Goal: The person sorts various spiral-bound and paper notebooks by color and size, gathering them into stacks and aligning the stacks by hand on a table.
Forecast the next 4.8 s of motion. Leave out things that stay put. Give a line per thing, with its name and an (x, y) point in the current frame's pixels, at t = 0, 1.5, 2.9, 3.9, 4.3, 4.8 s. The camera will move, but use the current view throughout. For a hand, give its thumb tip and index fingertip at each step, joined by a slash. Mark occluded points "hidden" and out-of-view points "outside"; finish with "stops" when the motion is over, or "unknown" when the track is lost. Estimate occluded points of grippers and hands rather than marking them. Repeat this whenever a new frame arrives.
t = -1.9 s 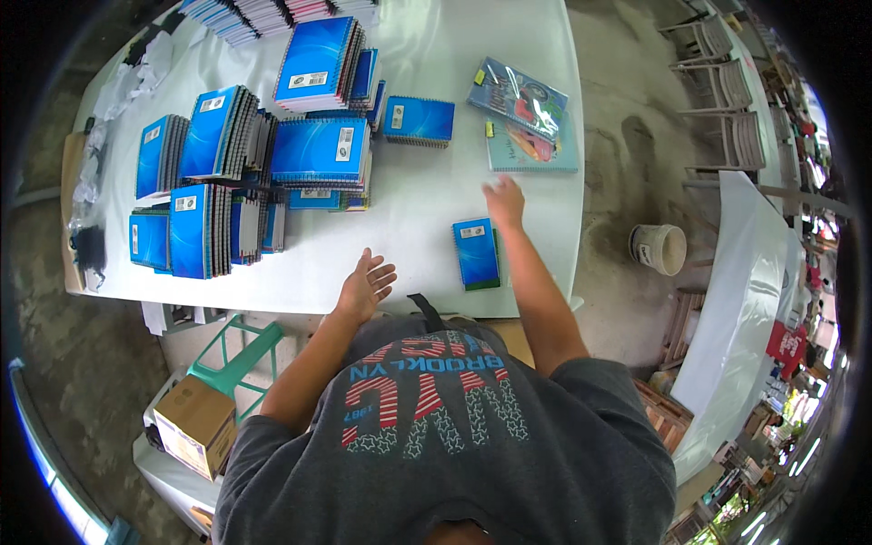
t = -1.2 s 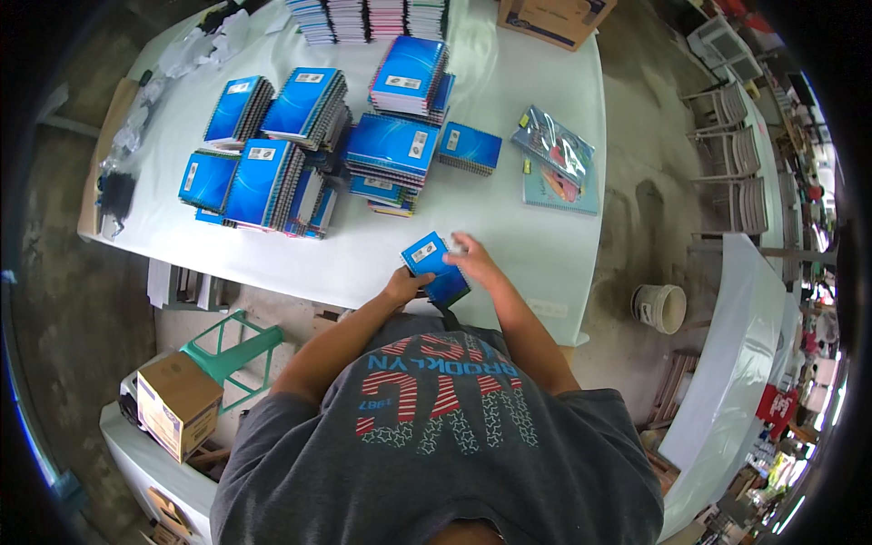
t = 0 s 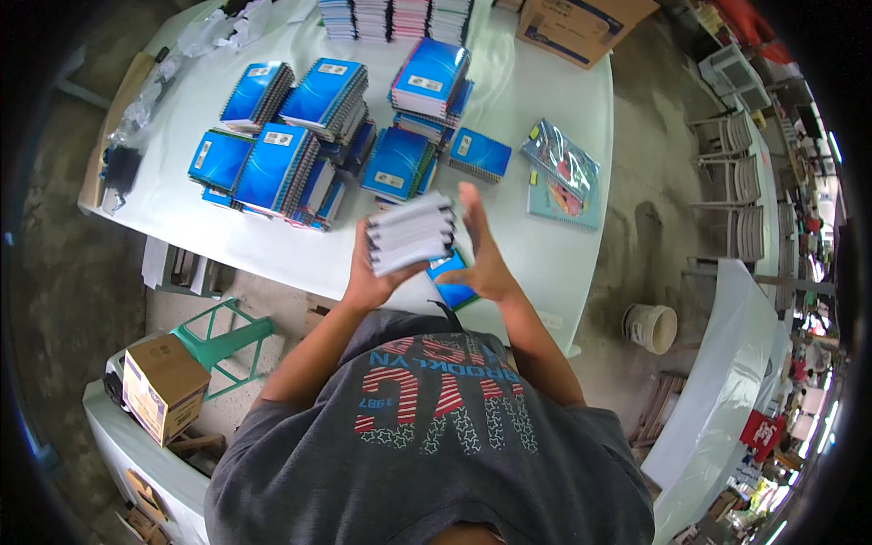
stack of small blue spiral notebooks: (410, 234) (409, 260) (488, 146) stops
stack of small blue spiral notebooks: (398, 163) (398, 163) (397, 160) (385, 259) (388, 266) (401, 234)
left hand: (423, 264)/(392, 216) (403, 285)/(397, 250) (387, 175)/(383, 182) (387, 284)/(365, 238) (393, 283)/(374, 252) (407, 262)/(390, 233)
right hand: (431, 268)/(462, 196) (412, 287)/(434, 250) (465, 176)/(497, 161) (393, 279)/(398, 232) (394, 281)/(399, 238) (421, 259)/(426, 221)

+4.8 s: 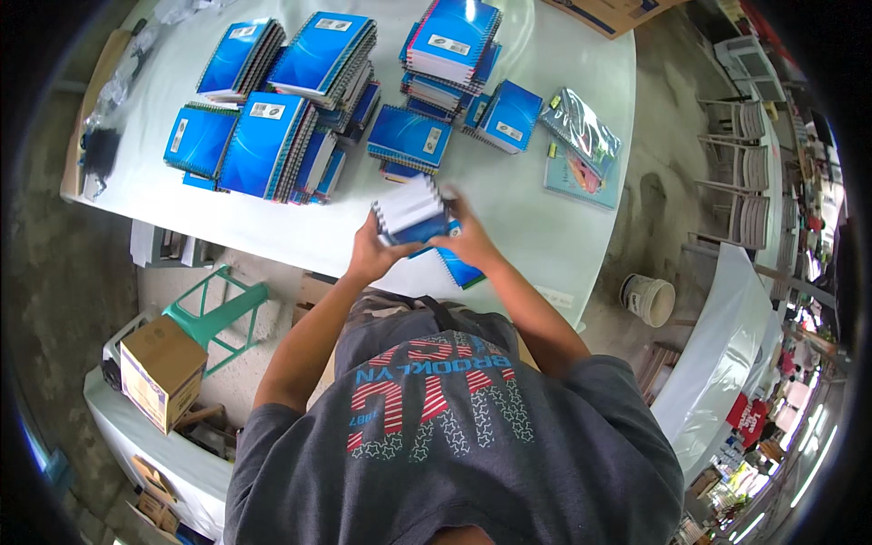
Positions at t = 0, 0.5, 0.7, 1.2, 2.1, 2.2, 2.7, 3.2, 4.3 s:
stack of small blue spiral notebooks: (411, 213) (529, 102) (515, 99) stops
stack of small blue spiral notebooks: (410, 138) (410, 138) (410, 138) (410, 138) (425, 137) (429, 143) (402, 245) (404, 241) (398, 251)
left hand: (417, 241)/(397, 208) (540, 110)/(520, 122) (528, 102)/(512, 119) (527, 111)/(506, 123) (410, 134)/(386, 131) (428, 162)/(397, 142) (409, 264)/(382, 222) (408, 257)/(383, 227) (373, 273)/(377, 250)
right hand: (432, 238)/(437, 195) (553, 115)/(544, 118) (540, 106)/(533, 115) (539, 113)/(529, 120) (442, 150)/(462, 116) (442, 165)/(462, 114) (408, 259)/(410, 220) (406, 255)/(412, 225) (420, 244)/(410, 219)

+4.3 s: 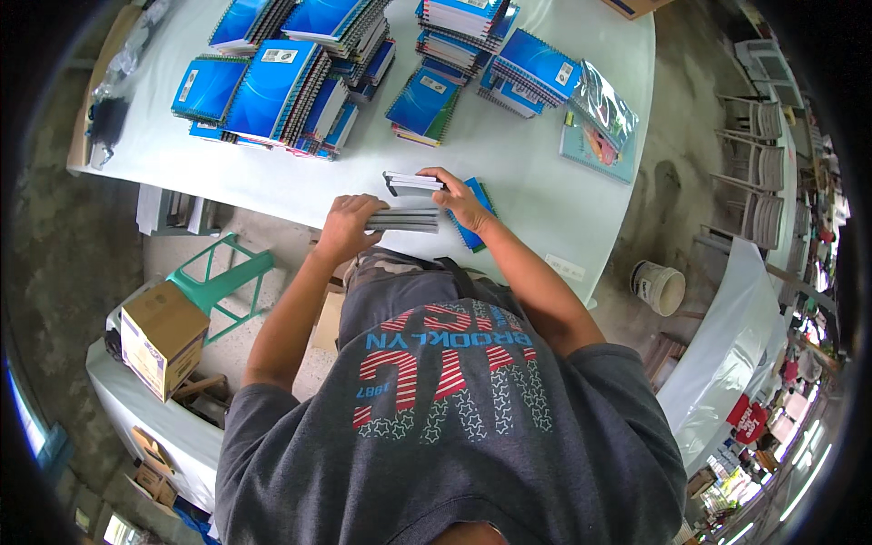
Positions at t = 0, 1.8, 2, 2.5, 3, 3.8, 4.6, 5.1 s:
small blue spiral notebook: (477, 213) (477, 213) (477, 213) (477, 213) (480, 217) (418, 203) stops
small green spiral notebook: hidden hidden hidden hidden (487, 223) (516, 213) (508, 221) (503, 225)
stack of small blue spiral notebooks: (407, 207) (407, 204) (431, 205) (508, 225) (543, 247) (537, 236) (481, 221) (501, 229)
left hand: (381, 230)/(385, 206) (409, 226)/(393, 193) (425, 211)/(402, 186) (388, 177)/(376, 166) (457, 228)/(469, 182) (512, 204)/(495, 179) (471, 235)/(470, 201) (419, 224)/(390, 183)
right hand: (431, 198)/(421, 176) (415, 225)/(418, 187) (439, 204)/(433, 186) (518, 226)/(504, 214) (554, 248)/(544, 238) (542, 230)/(538, 213) (474, 239)/(492, 206) (501, 235)/(505, 211)

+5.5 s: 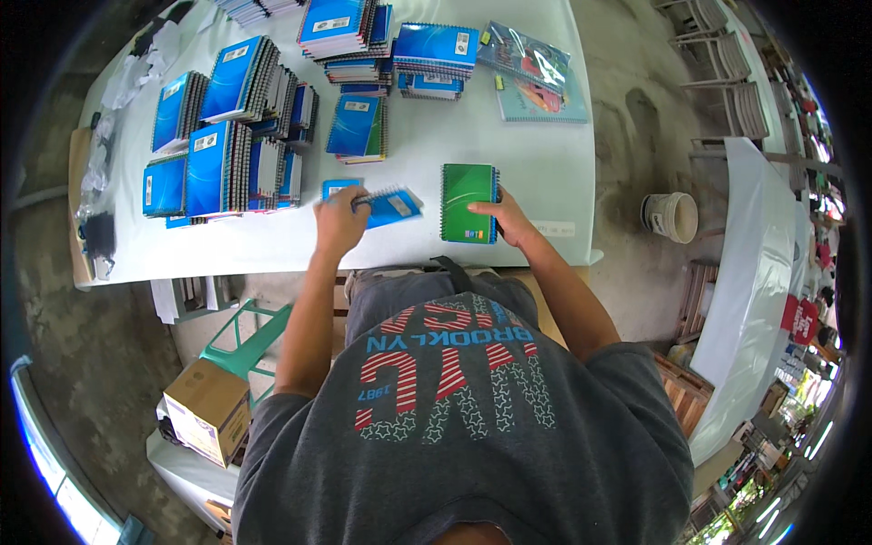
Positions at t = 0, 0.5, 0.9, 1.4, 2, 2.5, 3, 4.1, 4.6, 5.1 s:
small blue spiral notebook: (386, 208) (435, 216) hidden hidden hidden hidden hidden (441, 142) (440, 25) (434, 30)
small green spiral notebook: (469, 203) (435, 170) hidden hidden hidden hidden hidden hidden hidden hidden
stack of small blue spiral notebooks: (471, 206) (436, 208) (424, 216) (421, 214) (423, 215) (422, 216) (422, 215) (439, 135) (439, 29) (434, 34)
left hand: (368, 209)/(369, 202) (436, 209)/(396, 158) (429, 238)/(404, 194) (427, 233)/(403, 202) (427, 235)/(404, 202) (427, 232)/(404, 203) (426, 231)/(405, 204) (435, 143)/(411, 106) (419, 42)/(398, 50) (392, 73)/(377, 80)
right hand: (470, 206)/(466, 187) (449, 202)/(429, 185) (439, 231)/(433, 189) (429, 229)/(429, 192) (429, 230)/(430, 194) (426, 233)/(430, 187) (425, 230)/(429, 190) (456, 158)/(454, 129) (450, 32)/(451, 43) (456, 47)/(480, 55)

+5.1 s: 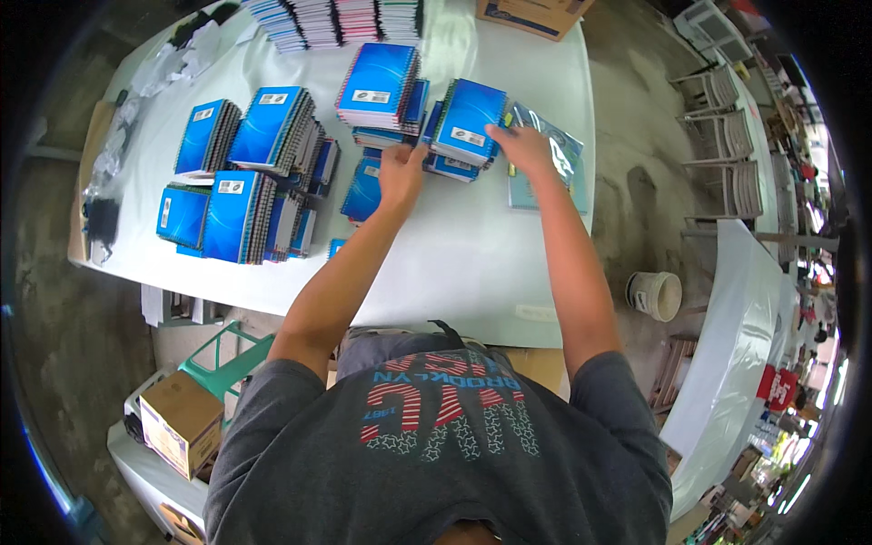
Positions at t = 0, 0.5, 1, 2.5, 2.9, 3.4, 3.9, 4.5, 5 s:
small blue spiral notebook: (337, 248) (337, 248) (337, 248) (341, 269) (359, 249) (415, 284) hidden hidden hidden
stack of small mixed-color spiral notebooks: (362, 191) (386, 199) (419, 245) (416, 273) (433, 272) (417, 278) (408, 279) (406, 280) (420, 255)
left hand: (422, 150)/(406, 152) (379, 202)/(361, 196) (414, 271)/(402, 228) (382, 260)/(360, 246) (349, 264)/(346, 244) (412, 262)/(394, 214) (411, 298)/(394, 257) (404, 292)/(389, 262) (423, 280)/(403, 243)
right hand: (486, 137)/(505, 145) (404, 210)/(412, 207) (423, 263)/(435, 226) (421, 274)/(421, 253) (433, 271)/(440, 251) (428, 275)/(415, 259) (416, 294)/(422, 249) (409, 294)/(416, 257) (436, 275)/(446, 232)

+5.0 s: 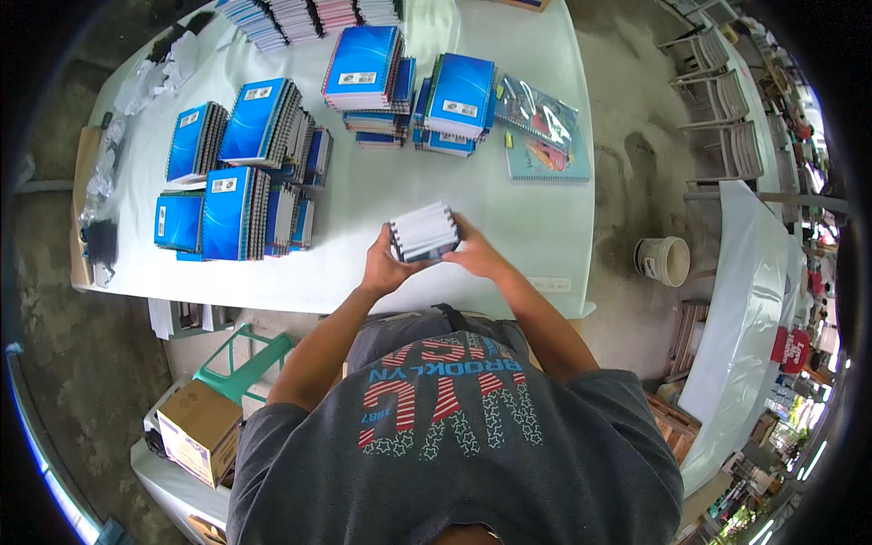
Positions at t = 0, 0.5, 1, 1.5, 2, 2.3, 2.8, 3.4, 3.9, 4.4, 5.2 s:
stack of small mixed-color spiral notebooks: (424, 233) (458, 72) stops
tall stack of blue spiral notebooks: (234, 214) (234, 214) (234, 214) (234, 214) (234, 214) (234, 214) (234, 214) (281, 201) (284, 201) (293, 209) (299, 219)
left hand: (429, 258)/(405, 223) (475, 68)/(464, 76) (467, 66)/(461, 89) (455, 85)/(454, 94) (453, 120)/(450, 127) (405, 192)/(414, 197) (280, 267)/(282, 265) (286, 242)/(294, 244) (298, 243)/(298, 246) (303, 249)/(298, 240) (309, 250)/(304, 235)
right hand: (442, 252)/(448, 208) (501, 71)/(494, 87) (492, 62)/(492, 83) (489, 65)/(490, 83) (489, 65)/(484, 72) (490, 62)/(484, 68) (468, 156)/(484, 135) (329, 188)/(316, 192) (336, 188)/(326, 194) (335, 193)/(330, 201) (341, 205)/(335, 210)

